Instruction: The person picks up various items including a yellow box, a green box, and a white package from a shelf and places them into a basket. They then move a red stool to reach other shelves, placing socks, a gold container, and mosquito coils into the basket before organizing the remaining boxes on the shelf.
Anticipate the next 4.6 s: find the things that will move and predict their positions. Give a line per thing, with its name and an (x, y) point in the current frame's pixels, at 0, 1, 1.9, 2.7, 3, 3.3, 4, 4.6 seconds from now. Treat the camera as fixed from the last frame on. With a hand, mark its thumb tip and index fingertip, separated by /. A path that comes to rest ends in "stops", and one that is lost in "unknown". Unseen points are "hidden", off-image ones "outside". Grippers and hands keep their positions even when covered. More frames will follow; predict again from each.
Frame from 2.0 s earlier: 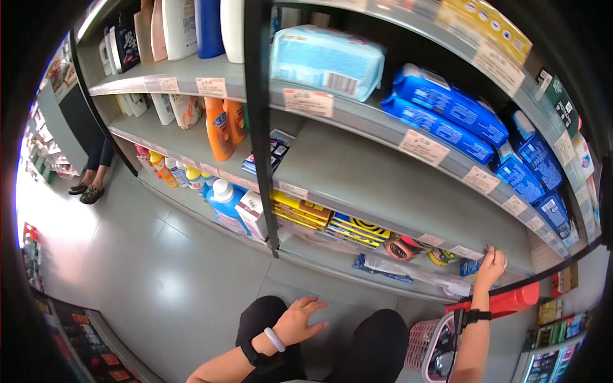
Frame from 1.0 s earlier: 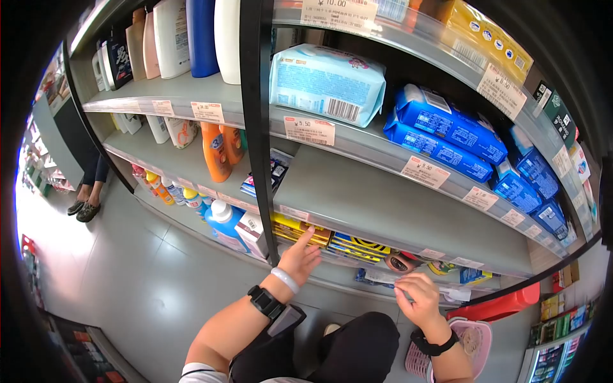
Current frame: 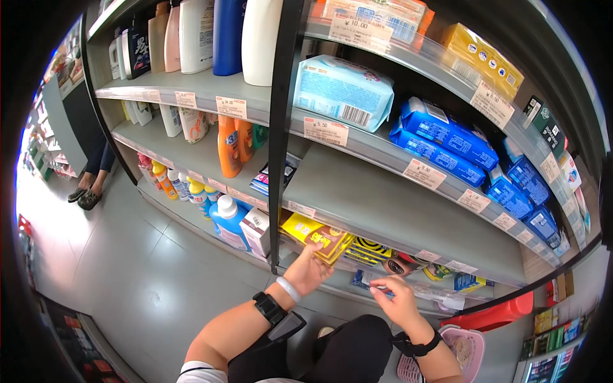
yellow-brown mosquito coil box stack: (318, 237) (323, 296) (341, 169) stops
left hand: (320, 243)/(330, 245) (277, 325)/(299, 295) (265, 298)/(262, 282) (273, 296)/(275, 290) (281, 290)/(282, 282) (288, 261)/(283, 247) (304, 240)/(281, 232) (327, 243)/(328, 238)
right hand: (373, 291)/(374, 284) (344, 298)/(336, 288) (360, 150)/(357, 155) (321, 264)/(314, 251) (314, 246)/(319, 224) (318, 242)/(319, 216) (328, 226)/(327, 219) (353, 280)/(359, 260)

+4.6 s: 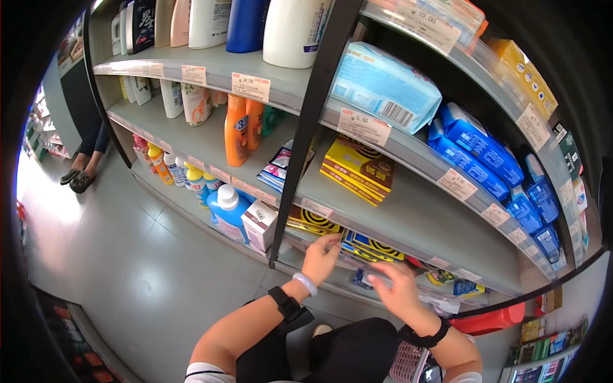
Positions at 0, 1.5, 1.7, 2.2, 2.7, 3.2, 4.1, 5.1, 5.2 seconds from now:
blue-yellow mosquito coil box stack: (372, 246) (425, 294) (447, 226) (440, 220) stops
blue-yellow mosquito coil box stack: (365, 257) (365, 257) (365, 257) (365, 257) (370, 251) (373, 252) (438, 257) (438, 220) (440, 220)
left hand: (337, 244)/(338, 238) (283, 300)/(284, 294) (283, 303)/(285, 297) (339, 258)/(339, 245) (351, 246)/(340, 241) (358, 234)/(349, 227) (416, 286)/(410, 241) (427, 194)/(426, 191) (430, 193)/(428, 189)
right hand: (366, 285)/(373, 264) (458, 309)/(442, 297) (469, 245)/(458, 241) (446, 260)/(450, 244) (383, 264)/(381, 261) (388, 258)/(384, 259) (455, 272)/(447, 252) (471, 216)/(467, 213) (470, 213)/(467, 210)

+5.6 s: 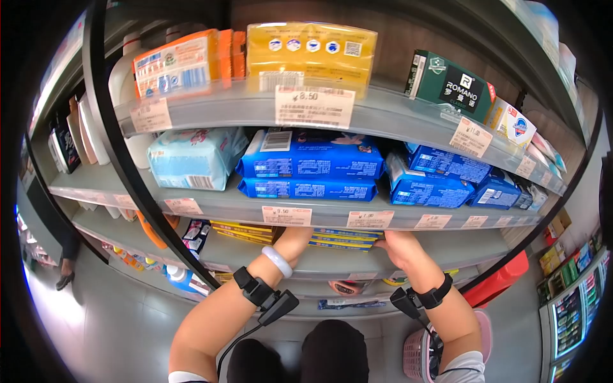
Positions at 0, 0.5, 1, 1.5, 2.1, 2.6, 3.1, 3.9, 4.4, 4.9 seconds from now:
yellow-brown mosquito coil box stack: (233, 276) (233, 276) (234, 277) (242, 275) (257, 277) (264, 284) (243, 338) (229, 220) (234, 221) (226, 234)
left hand: (317, 212)/(319, 207) (236, 296)/(248, 291) (246, 293)/(224, 277) (249, 280)/(219, 270) (247, 279)/(245, 278) (242, 275)/(243, 273) (248, 343)/(239, 325) (197, 220)/(201, 212) (200, 203)/(212, 200) (194, 219)/(208, 217)
right hand: (379, 216)/(372, 214) (291, 319)/(290, 308) (251, 264)/(260, 252) (258, 259)/(265, 251) (280, 254)/(280, 255) (288, 262)/(283, 266) (269, 345)/(270, 332) (260, 191)/(259, 193) (259, 195)/(273, 189) (250, 214)/(259, 214)

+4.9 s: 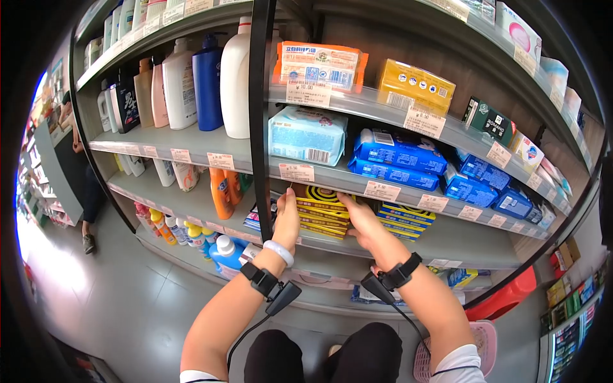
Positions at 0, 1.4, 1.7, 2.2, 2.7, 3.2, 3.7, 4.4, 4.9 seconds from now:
blue-yellow mosquito coil box stack: (401, 228) (401, 228) (401, 228) (401, 228) (401, 228) (401, 228) (401, 228) (399, 229) (390, 233)
left hand: (288, 188)/(290, 193) (284, 183)/(290, 185) (284, 183)/(294, 184) (282, 185)/(295, 189) (282, 186)/(292, 192) (281, 185)/(292, 190) (275, 190)/(289, 191) (383, 199)/(381, 204) (368, 205)/(372, 208)
right hand: (341, 191)/(338, 195) (340, 231)/(356, 203) (340, 233)/(353, 209) (344, 220)/(360, 196) (343, 224)/(355, 197) (336, 234)/(351, 202) (337, 243)/(354, 207) (435, 205)/(420, 207) (424, 210)/(410, 212)

